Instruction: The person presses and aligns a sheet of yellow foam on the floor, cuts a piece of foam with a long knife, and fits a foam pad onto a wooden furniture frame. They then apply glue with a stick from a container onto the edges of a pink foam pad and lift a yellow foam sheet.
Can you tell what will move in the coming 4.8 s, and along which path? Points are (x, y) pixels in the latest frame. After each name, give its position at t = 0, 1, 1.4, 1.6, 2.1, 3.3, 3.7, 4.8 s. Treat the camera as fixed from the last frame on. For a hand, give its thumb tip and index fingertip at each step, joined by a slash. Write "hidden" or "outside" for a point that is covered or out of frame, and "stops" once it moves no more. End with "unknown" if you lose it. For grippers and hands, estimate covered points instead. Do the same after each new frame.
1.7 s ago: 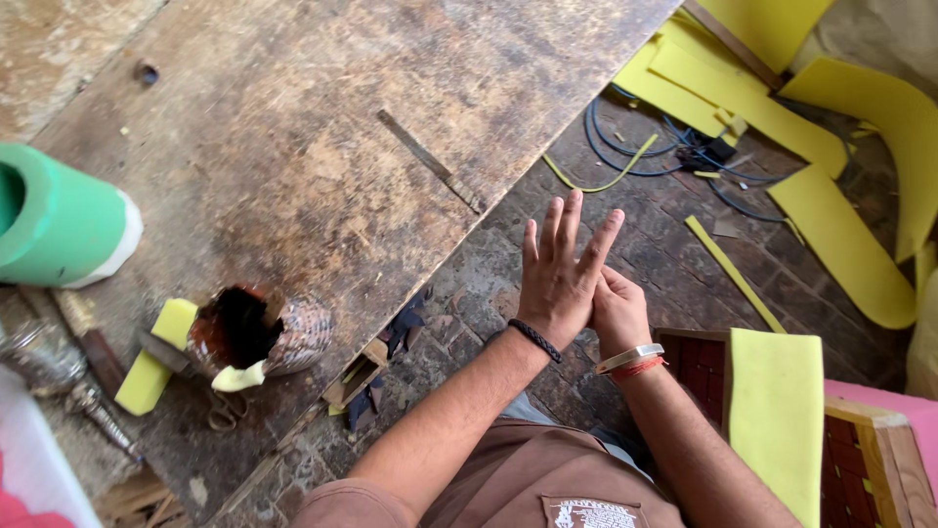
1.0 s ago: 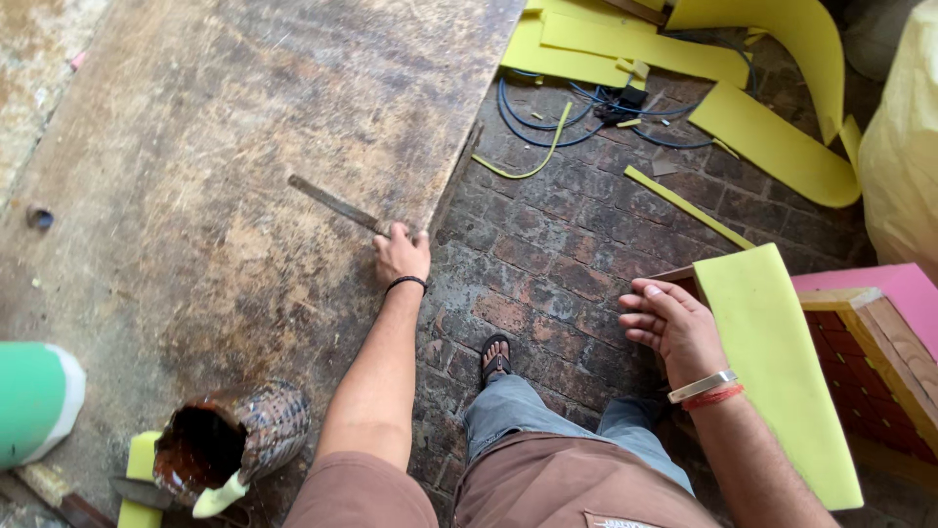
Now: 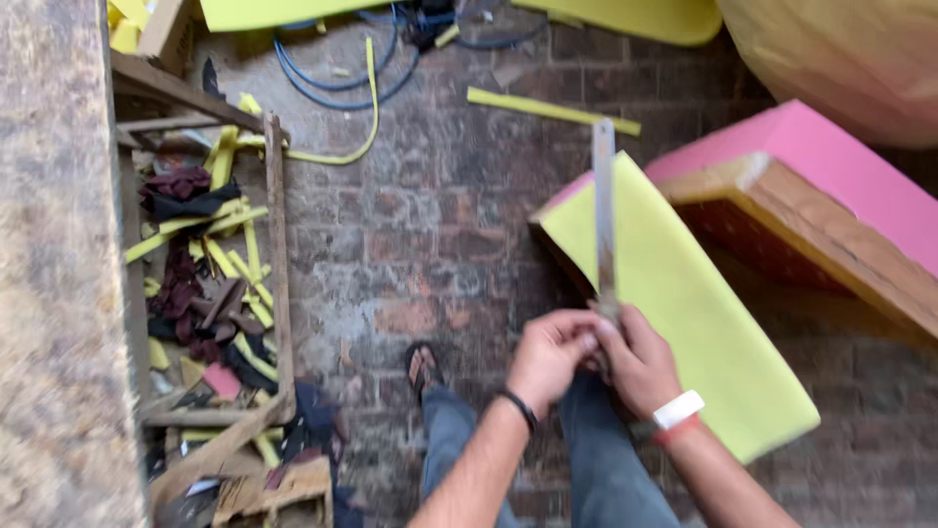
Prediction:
long metal knife: (605, 249) (575, 216) (551, 211) (549, 208) (561, 211) hidden (693, 376) (740, 409)
long thin yellow foam strip: hidden hidden hidden hidden (565, 232) (557, 291) (571, 308) (571, 308)
left hand: (593, 330)/(598, 312) (544, 209)/(538, 208) (541, 207)/(540, 208) (539, 205)/(540, 207) (532, 212)/(536, 217) (511, 273)/(515, 272) (562, 370)/(561, 353) (737, 427)/(734, 421)
right hand: (598, 321)/(594, 306) (615, 255)/(619, 224) (586, 239)/(584, 227) (582, 232)/(581, 224) (602, 232)/(597, 232) (678, 315)/(675, 318) (717, 390)/(705, 380) (757, 428)/(758, 420)

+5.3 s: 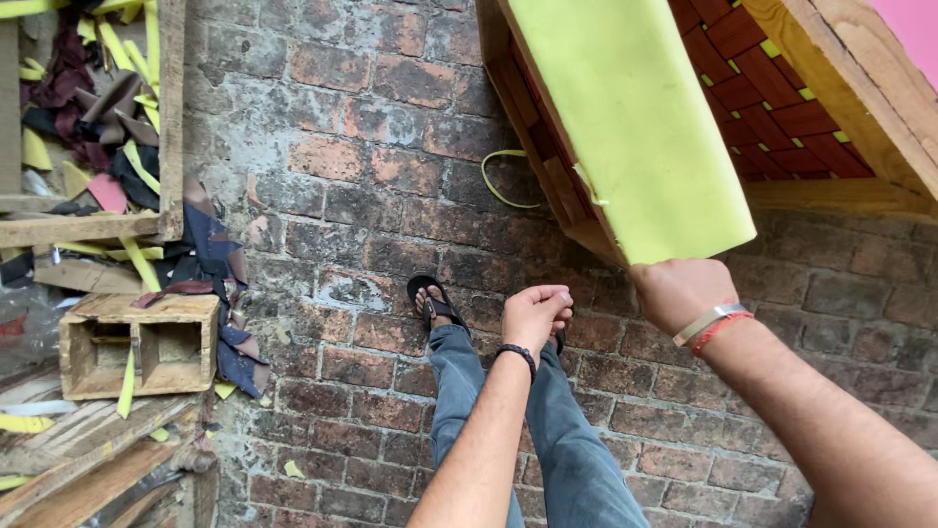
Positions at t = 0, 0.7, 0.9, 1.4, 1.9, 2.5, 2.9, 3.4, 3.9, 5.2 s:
long metal knife: (616, 246) (672, 312) (745, 294) (733, 248) (681, 205) (622, 246) (623, 269) (621, 294) outside hidden
bunch of small yellow foam scraps: hidden (669, 244) (669, 244) (626, 216) (588, 224) (568, 209) (596, 197) (616, 259) hidden hidden
left hand: (564, 293)/(567, 288) (571, 209)/(571, 208) (589, 184)/(588, 186) (559, 236)/(557, 237) (551, 251)/(539, 236) (526, 247)/(541, 249) (514, 227)/(529, 225) (533, 244)/(517, 241) (523, 329)/(512, 309) outside
right hand: (639, 279)/(641, 282) (697, 358)/(693, 347) (801, 362)/(783, 339) (779, 326)/(776, 291) (701, 273)/(708, 224) (648, 292)/(650, 267) (656, 324)/(663, 294) (638, 367)/(633, 336) outside unknown

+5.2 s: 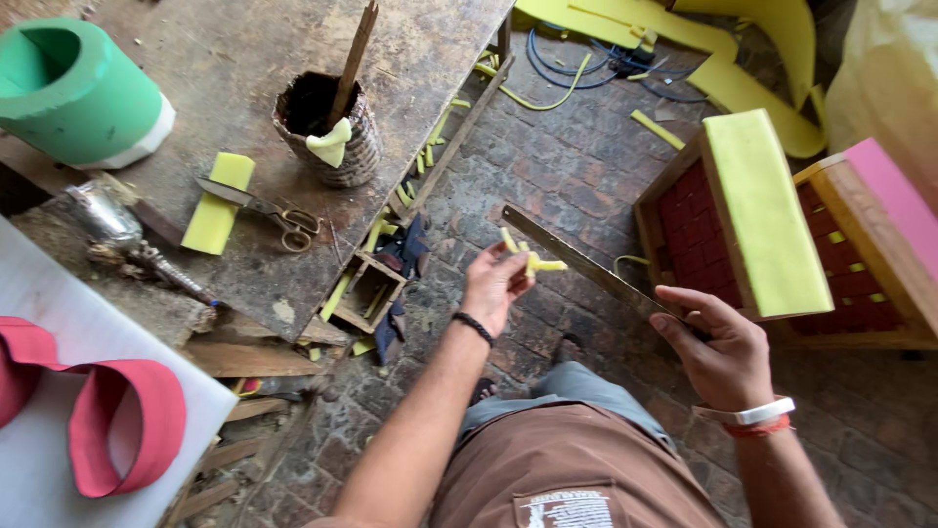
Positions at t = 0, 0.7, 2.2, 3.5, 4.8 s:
long metal knife: (604, 276) (469, 63) (468, 70) hidden hidden
wooden frame covered with yellow foam: (747, 220) (747, 220) (747, 220) (719, 246) outside
bunch of small yellow foam scraps: (529, 260) (462, 245) (607, 261) hidden hidden
left hand: (522, 254)/(512, 243) (431, 174)/(438, 168) (679, 217)/(685, 221) (737, 145)/(736, 121) (885, 443)/(891, 417)
right hand: (660, 321)/(667, 289) (517, 109)/(516, 112) (741, 365)/(730, 361) (739, 223)/(720, 233) outside

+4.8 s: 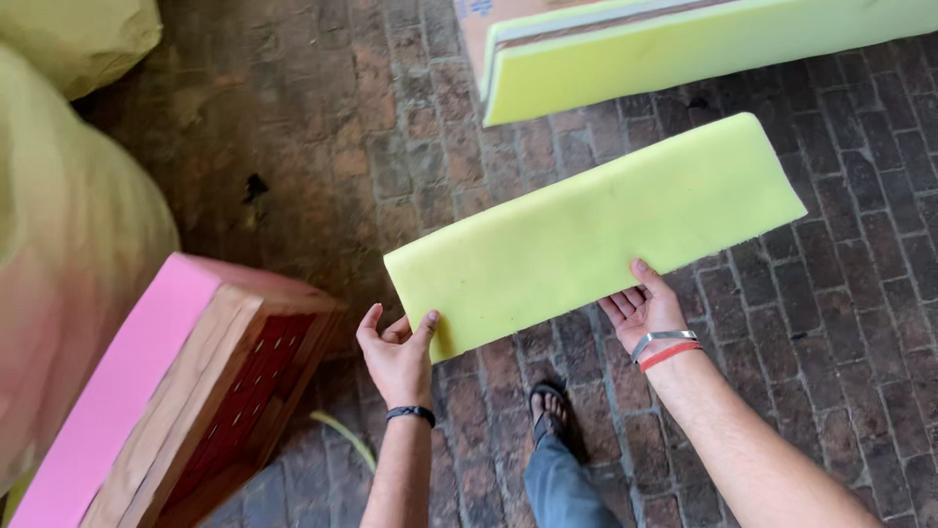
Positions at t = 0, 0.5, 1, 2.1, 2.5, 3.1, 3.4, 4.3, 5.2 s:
wooden frame covered with yellow foam: (594, 235) (614, 174) (630, 168) (538, 186) (538, 186) (538, 186) (538, 186) (538, 186) hidden
wooden frame with pink foam pad: (169, 403) (169, 403) (169, 403) (169, 403) (169, 403) (169, 403) (169, 403) (144, 388) hidden
left hand: (432, 317)/(381, 309) (535, 229)/(489, 215) (525, 263)/(483, 254) outside outside outside outside outside unknown
right hand: (639, 264)/(627, 265) (661, 190)/(652, 200) (640, 195)/(636, 208) outside outside outside outside (129, 245)/(198, 252) outside

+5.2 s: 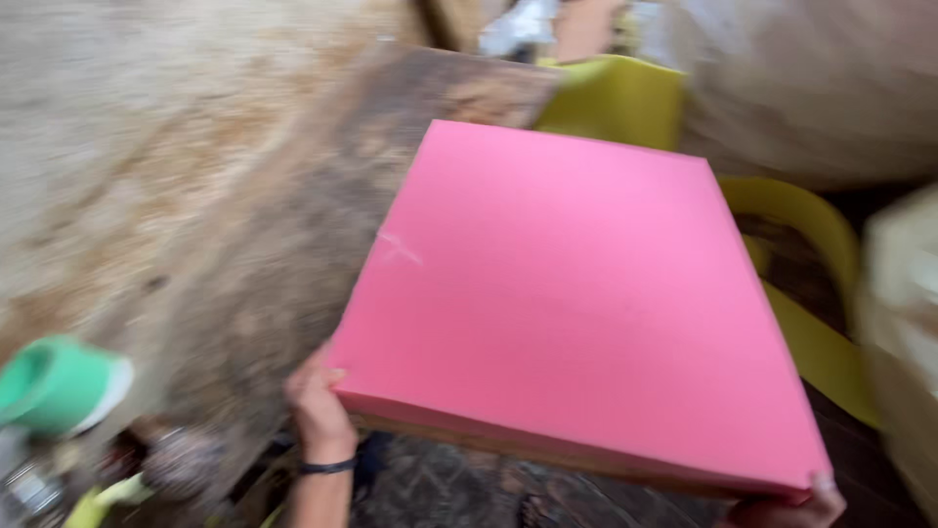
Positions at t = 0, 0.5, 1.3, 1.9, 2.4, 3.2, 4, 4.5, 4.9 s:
wooden frame with pink foam pad: (572, 301) (329, 251) (294, 213) (310, 244) stops
left hand: (339, 361)/(340, 328) (285, 398)/(276, 410) (308, 287)/(264, 295) (322, 278)/(281, 274) (326, 282)/(284, 276) stops
right hand: (818, 454)/(781, 415) (456, 217)/(467, 210) (381, 175)/(392, 155) (353, 306)/(357, 301) (363, 319)/(369, 304) (360, 308)/(366, 312) (364, 305)/(356, 309) (367, 303)/(361, 305) (368, 306)/(364, 311)

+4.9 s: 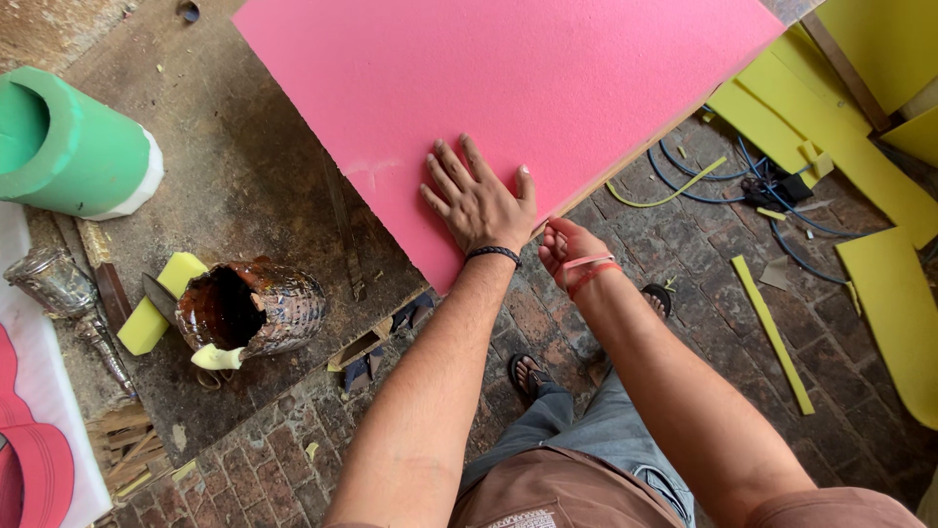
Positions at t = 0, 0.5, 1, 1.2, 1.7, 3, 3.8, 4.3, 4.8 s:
left hand: (520, 169)/(458, 134) (519, 169)/(459, 132) (520, 169)/(458, 132) (517, 167)/(455, 130) (517, 168)/(455, 131) (497, 149)/(437, 115) (518, 172)/(457, 132) stops
right hand: (551, 212)/(549, 222) (550, 214)/(549, 225) (551, 207)/(548, 217) (550, 206)/(545, 216) (551, 197)/(548, 209) (532, 199)/(540, 199) (536, 222)/(546, 223) stops

